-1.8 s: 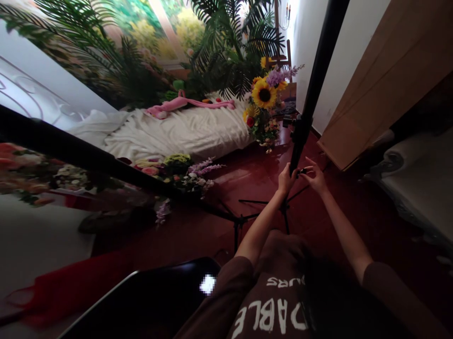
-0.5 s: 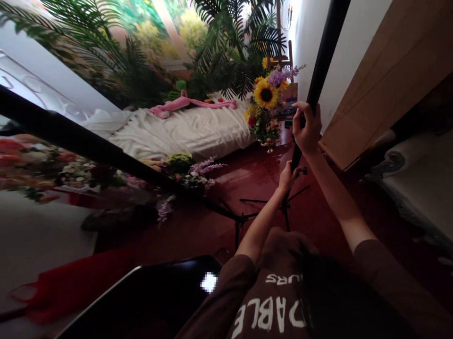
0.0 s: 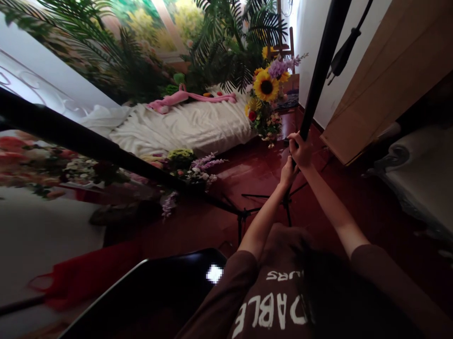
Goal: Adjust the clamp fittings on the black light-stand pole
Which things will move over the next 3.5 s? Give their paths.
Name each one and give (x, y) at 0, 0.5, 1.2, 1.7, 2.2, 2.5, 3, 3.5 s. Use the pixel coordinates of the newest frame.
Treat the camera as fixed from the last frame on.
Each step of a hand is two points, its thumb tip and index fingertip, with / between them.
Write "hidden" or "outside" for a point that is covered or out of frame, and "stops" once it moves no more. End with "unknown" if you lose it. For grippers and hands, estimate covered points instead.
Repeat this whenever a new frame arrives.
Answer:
black light stand with hanging power plug: (303, 134) (302, 140) (300, 140) (301, 140) (300, 142) (300, 148) stops
black light stand: (120, 158) (120, 158) (120, 158) (120, 158) (120, 158) (120, 158) (120, 158) (84, 140)
left hand: (299, 165)/(295, 156) (300, 164)/(295, 158) (299, 163)/(295, 160) (300, 163)/(295, 160) (300, 164)/(295, 159) (265, 188)/(266, 191) (163, 191)/(174, 183) (167, 176)/(181, 176)
right hand: (291, 138)/(288, 139) (304, 162)/(300, 156) (307, 167)/(308, 160) (309, 155)/(304, 156) unknown

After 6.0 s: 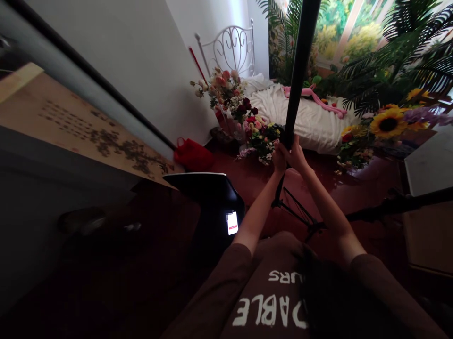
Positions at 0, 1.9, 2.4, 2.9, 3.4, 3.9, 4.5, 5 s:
black light stand with hanging power plug: (396, 205) (396, 205) (396, 205) (399, 203) (406, 202) (411, 202) outside outside
black light stand: (288, 135) (287, 140) (288, 122) stops
right hand: (277, 144)/(285, 133) (297, 163)/(295, 170) (320, 211)/(315, 212) (391, 225)/(378, 225) (382, 225)/(387, 227) (385, 216)/(387, 213) (428, 192)/(425, 192) (414, 216)/(410, 210)

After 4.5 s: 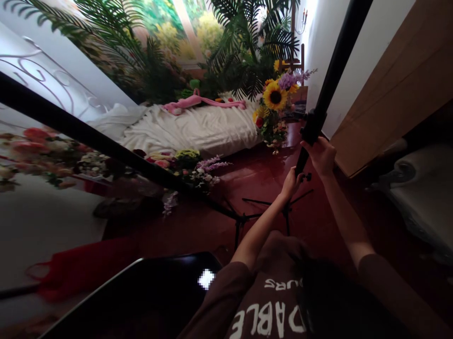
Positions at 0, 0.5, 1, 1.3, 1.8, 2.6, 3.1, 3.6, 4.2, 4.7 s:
black light stand with hanging power plug: (313, 128) (312, 129) (312, 129) (313, 128) (314, 128) (300, 144) stops
black light stand: (127, 159) (127, 159) (127, 159) (127, 159) (127, 159) (127, 159) (157, 179) (153, 178) (125, 161) (104, 146)
left hand: (301, 174)/(299, 169) (301, 173)/(300, 169) (301, 174)/(299, 169) (301, 174)/(299, 169) (301, 174)/(299, 170) (214, 212)/(221, 211) (186, 186)/(189, 183) (187, 187)/(190, 183) (171, 176)/(167, 170) (152, 166)/(150, 158)
right hand: (303, 143)/(305, 141) (312, 162)/(310, 158) (309, 180)/(308, 173) (306, 175)/(307, 179) (305, 171)/(310, 180) (266, 202)/(274, 203) (199, 185)/(213, 190) (194, 191)/(210, 185) (209, 198)/(206, 195) (210, 195)/(198, 186)

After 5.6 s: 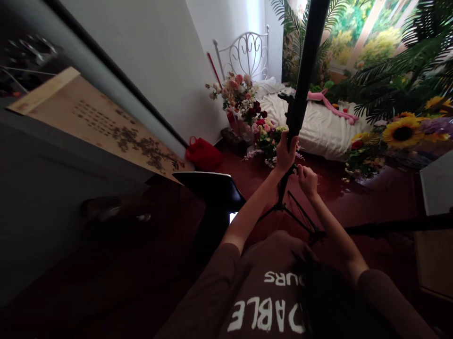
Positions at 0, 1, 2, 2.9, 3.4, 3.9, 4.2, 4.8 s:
black light stand with hanging power plug: (425, 224) (425, 224) outside outside (450, 219) (414, 222) (411, 221) (406, 220)
left hand: (297, 137)/(297, 133) (296, 197)/(289, 191) (388, 229)/(390, 225) (388, 230)/(390, 226) (391, 240)/(390, 218) (385, 233)/(389, 224) (387, 235)/(385, 221) (386, 234)/(384, 221)
right hand: (299, 166)/(297, 175) (333, 223)/(328, 230) (391, 243)/(387, 241) unknown

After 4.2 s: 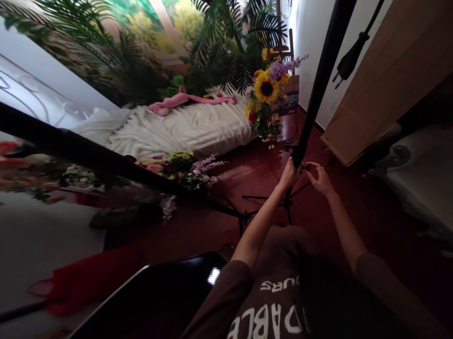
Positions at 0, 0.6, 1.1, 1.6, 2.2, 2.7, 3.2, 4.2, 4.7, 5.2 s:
black light stand: (103, 158) (103, 158) (103, 158) (103, 158) (96, 155) (99, 154) (100, 154) (99, 157) (110, 153) (141, 178)
left hand: (303, 166)/(297, 158) (303, 166)/(297, 158) (304, 165)/(298, 159) (259, 181)/(263, 181) (169, 188)/(183, 183) (170, 185)/(183, 181) (172, 184)/(184, 182) (177, 182)/(187, 182) (177, 181)/(185, 181) (189, 180)/(172, 179)
right hand: (306, 172)/(307, 163) (307, 162)/(307, 163) (305, 167)/(306, 165) (294, 185)/(296, 185) (238, 192)/(237, 193) (203, 185)/(215, 187) (200, 183)/(212, 187) (199, 196)/(205, 186) unknown

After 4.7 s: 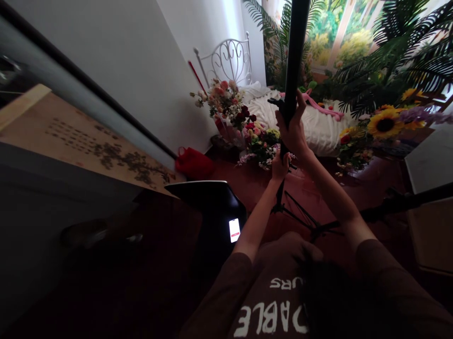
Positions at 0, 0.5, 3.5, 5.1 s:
black light stand: (289, 117) (287, 138) (286, 152) (272, 126)
left hand: (288, 152)/(288, 155) (290, 156)/(283, 148) (290, 163)/(287, 161) (383, 214)/(381, 205)

